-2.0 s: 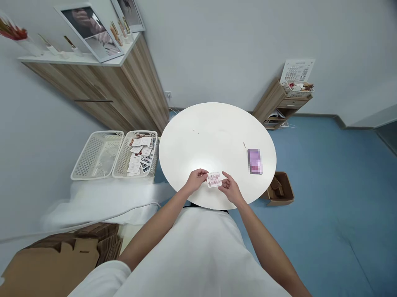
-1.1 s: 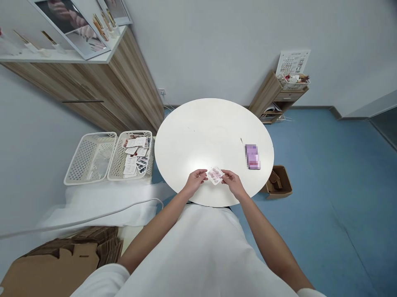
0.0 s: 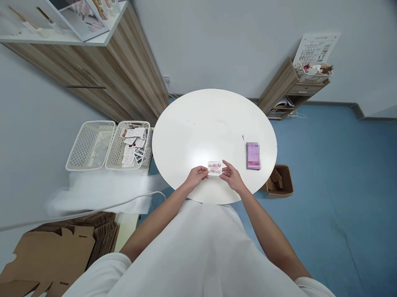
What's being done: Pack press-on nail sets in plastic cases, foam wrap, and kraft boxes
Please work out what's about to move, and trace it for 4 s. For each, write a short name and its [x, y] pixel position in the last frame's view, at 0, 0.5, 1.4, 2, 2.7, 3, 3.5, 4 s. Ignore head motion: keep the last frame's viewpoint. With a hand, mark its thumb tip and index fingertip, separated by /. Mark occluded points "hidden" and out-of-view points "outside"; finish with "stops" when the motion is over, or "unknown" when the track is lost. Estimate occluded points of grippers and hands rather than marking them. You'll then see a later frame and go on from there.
white card of pink press-on nails: [215, 168] [216, 171] [208, 178] [207, 180] [215, 166] [214, 161] [197, 154] [164, 149]
left hand: [209, 172]/[208, 172] [209, 166]/[210, 166] [204, 175]/[205, 171] [205, 187]/[207, 169] [209, 177]/[210, 164] [208, 172]/[209, 161] [194, 165]/[194, 154] [165, 158]/[165, 149]
right hand: [221, 177]/[223, 162] [218, 165]/[216, 164] [216, 186]/[216, 169] [216, 187]/[215, 172] [220, 177]/[219, 164] [218, 172]/[217, 160] [204, 165]/[201, 154] [175, 158]/[172, 148]

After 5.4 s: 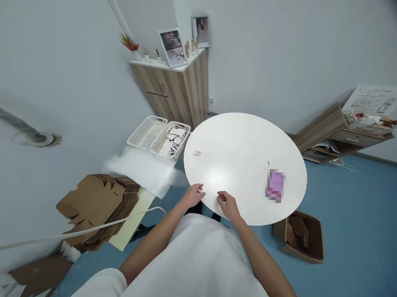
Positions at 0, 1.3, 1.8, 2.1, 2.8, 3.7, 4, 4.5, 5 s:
clear hinged plastic case: hidden [148, 141] [151, 144] [146, 133] [208, 172] [226, 189] [223, 188] [227, 186] [236, 181]
left hand: [205, 194]/[204, 187] [146, 145]/[145, 140] [149, 148]/[149, 145] [144, 135]/[141, 132] [201, 169]/[203, 167] [222, 199]/[228, 180] [219, 197]/[225, 176] [224, 193]/[228, 176] [234, 190]/[235, 171]
right hand: [219, 199]/[217, 195] [153, 142]/[150, 139] [154, 144]/[152, 141] [147, 134]/[151, 127] [213, 177]/[219, 165] [229, 199]/[234, 187] [223, 199]/[230, 185] [227, 195]/[232, 184] [236, 191]/[240, 180]

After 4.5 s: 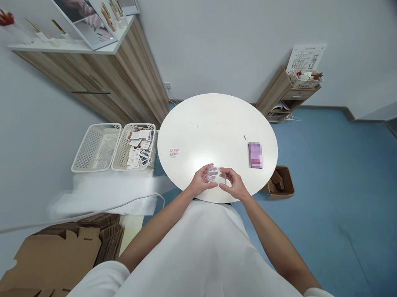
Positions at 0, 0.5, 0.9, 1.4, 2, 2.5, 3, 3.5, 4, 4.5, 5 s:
clear hinged plastic case: [216, 176] [223, 168] [224, 165] [228, 166] [228, 169] [225, 166] [226, 165] [226, 160] [223, 165] [223, 166] [217, 166]
left hand: [217, 185]/[214, 166] [225, 178]/[219, 158] [229, 174]/[224, 156] [226, 176]/[220, 157] [225, 178]/[222, 158] [227, 177]/[223, 158] [228, 174]/[224, 157] [228, 171]/[221, 152] [220, 169]/[218, 164] [217, 174]/[216, 167] [210, 173]/[210, 167]
right hand: [220, 185]/[220, 172] [227, 177]/[227, 165] [229, 169]/[230, 156] [227, 172]/[229, 159] [231, 179]/[230, 167] [229, 177]/[228, 164] [228, 174]/[229, 164] [230, 165]/[230, 158] [231, 161]/[228, 161] [232, 159]/[226, 161] [235, 164]/[235, 158]

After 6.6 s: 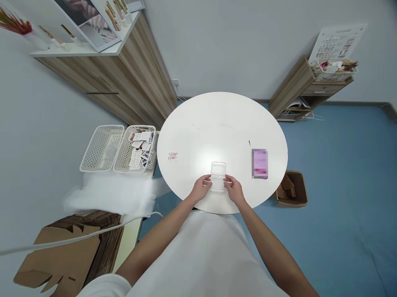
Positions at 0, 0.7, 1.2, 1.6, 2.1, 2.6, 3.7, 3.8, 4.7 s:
white card of pink press-on nails: [173, 156] [173, 156] [173, 156] [173, 156] [173, 157] [173, 157] [215, 182] [214, 181] [214, 178]
left hand: [211, 183]/[211, 176] [208, 182]/[205, 172] [199, 184]/[197, 176] [171, 172]/[170, 164] [170, 162]/[169, 150] [169, 161]/[171, 152] [209, 190]/[211, 175] [209, 189]/[211, 174] [210, 185]/[207, 172]
right hand: [224, 182]/[225, 176] [220, 181]/[222, 172] [220, 180]/[226, 169] [191, 175]/[191, 167] [179, 162]/[180, 151] [178, 163]/[179, 153] [218, 191]/[220, 177] [218, 189]/[220, 175] [220, 185]/[222, 172]

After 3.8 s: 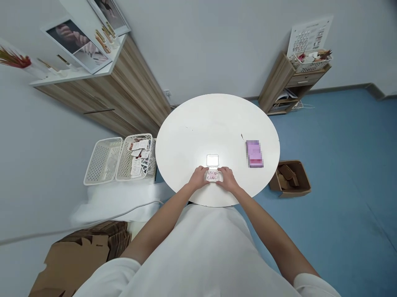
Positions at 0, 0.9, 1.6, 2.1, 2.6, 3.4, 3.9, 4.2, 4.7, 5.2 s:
white card of pink press-on nails: [213, 176] [213, 173] [213, 176] [216, 177] [220, 176] [218, 175] [219, 175] [220, 174] [219, 174] [202, 176]
clear hinged plastic case: [213, 167] [213, 167] [213, 171] [217, 171] [221, 168] [218, 173] [219, 174] [220, 174] [219, 174] [203, 176]
left hand: [209, 184]/[209, 170] [210, 181]/[206, 169] [208, 178]/[207, 175] [211, 180]/[210, 175] [214, 179]/[213, 174] [212, 176]/[213, 173] [214, 179]/[213, 174] [215, 179]/[214, 178] [213, 178]/[213, 178] [201, 189]/[193, 169]
right hand: [217, 183]/[218, 170] [219, 179]/[219, 167] [220, 177]/[220, 170] [227, 165]/[225, 164] [228, 164]/[226, 159] [227, 172]/[224, 166] [226, 178]/[227, 173] [228, 177]/[228, 173] [225, 176]/[226, 173] [210, 178]/[211, 169]

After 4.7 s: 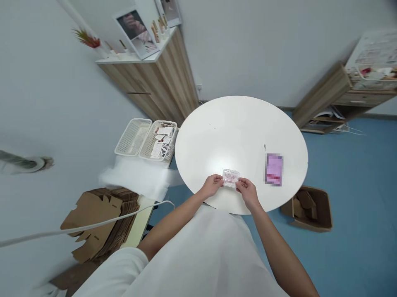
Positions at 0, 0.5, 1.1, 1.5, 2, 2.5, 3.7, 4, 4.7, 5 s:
white card of pink press-on nails: [230, 179] [213, 176] [188, 162] [183, 153] [183, 150] stops
clear hinged plastic case: [230, 178] [213, 176] [188, 161] [183, 152] [184, 147] stops
white foam wrap sheet: [138, 177] [138, 177] [138, 177] [138, 177] [138, 177] [138, 177] [138, 177] [138, 177] [133, 176] [126, 176]
left hand: [224, 181]/[223, 180] [209, 188]/[206, 166] [184, 170]/[185, 155] [179, 159]/[181, 149] [181, 154]/[181, 145] [179, 165]/[178, 156] [147, 197]/[144, 193] [148, 194]/[142, 188] [144, 196]/[135, 190] [142, 196]/[136, 191]
right hand: [236, 182]/[237, 179] [220, 180]/[223, 171] [191, 170]/[198, 158] [187, 160]/[192, 149] [187, 154]/[193, 145] [186, 168]/[193, 157] [159, 190]/[160, 185] [151, 186]/[152, 182] [136, 189]/[138, 185] [131, 184]/[134, 184]

